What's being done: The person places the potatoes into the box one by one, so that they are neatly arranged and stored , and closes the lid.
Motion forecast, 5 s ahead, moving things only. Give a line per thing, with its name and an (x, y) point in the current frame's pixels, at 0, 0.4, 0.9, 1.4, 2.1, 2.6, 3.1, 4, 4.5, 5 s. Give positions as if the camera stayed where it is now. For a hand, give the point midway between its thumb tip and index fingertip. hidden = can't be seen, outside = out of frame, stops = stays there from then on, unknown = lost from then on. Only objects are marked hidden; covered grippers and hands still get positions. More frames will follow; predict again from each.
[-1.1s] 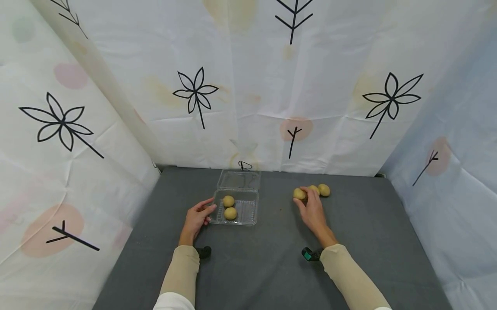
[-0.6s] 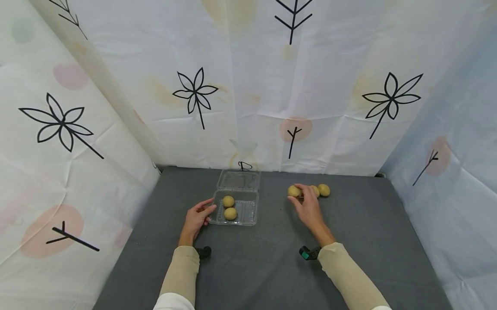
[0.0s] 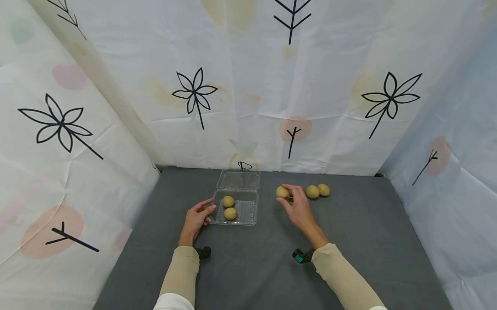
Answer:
small yellow potato: (283, 192) (273, 195) (264, 199) (255, 203) (244, 202) (240, 201) stops
right hand: (279, 193) (269, 196) (261, 201) (250, 205) (240, 205) (236, 202) stops

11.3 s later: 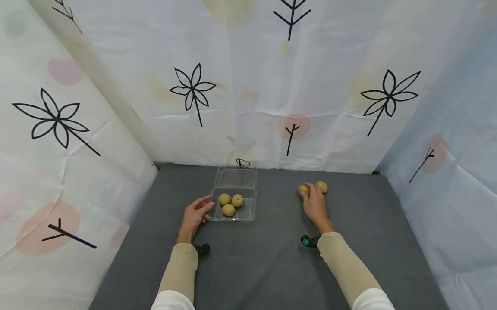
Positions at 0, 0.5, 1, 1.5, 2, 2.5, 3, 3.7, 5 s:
small yellow potato: (304, 190) (300, 187) (296, 184) (290, 183) (281, 187) (272, 190) (263, 195) (255, 199) (244, 207)
right hand: (303, 189) (299, 185) (295, 183) (287, 182) (278, 186) (268, 191) (259, 195) (249, 201) (238, 208)

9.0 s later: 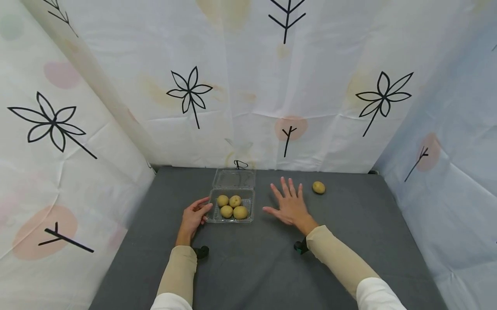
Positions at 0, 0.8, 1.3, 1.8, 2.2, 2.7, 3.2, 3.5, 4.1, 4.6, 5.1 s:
small yellow potato: (318, 188) (318, 188) (318, 188) (318, 188) (318, 188) (317, 185) (317, 187) (317, 186) (316, 186) (310, 184) (302, 184)
right hand: (268, 197) (284, 190) (296, 186) (308, 183) (314, 182) (315, 183) (317, 185) (317, 186) (316, 184) (310, 183) (302, 183)

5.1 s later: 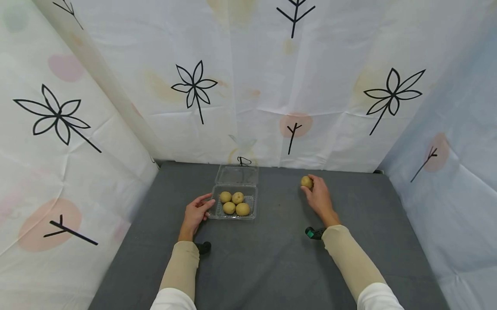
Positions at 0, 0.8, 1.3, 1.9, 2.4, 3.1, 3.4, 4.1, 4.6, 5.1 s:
small yellow potato: (307, 183) (295, 185) (284, 186) (274, 187) (265, 191) (255, 196) (250, 196) stops
right hand: (306, 181) (293, 184) (282, 185) (271, 186) (261, 192) (250, 198) (246, 197) stops

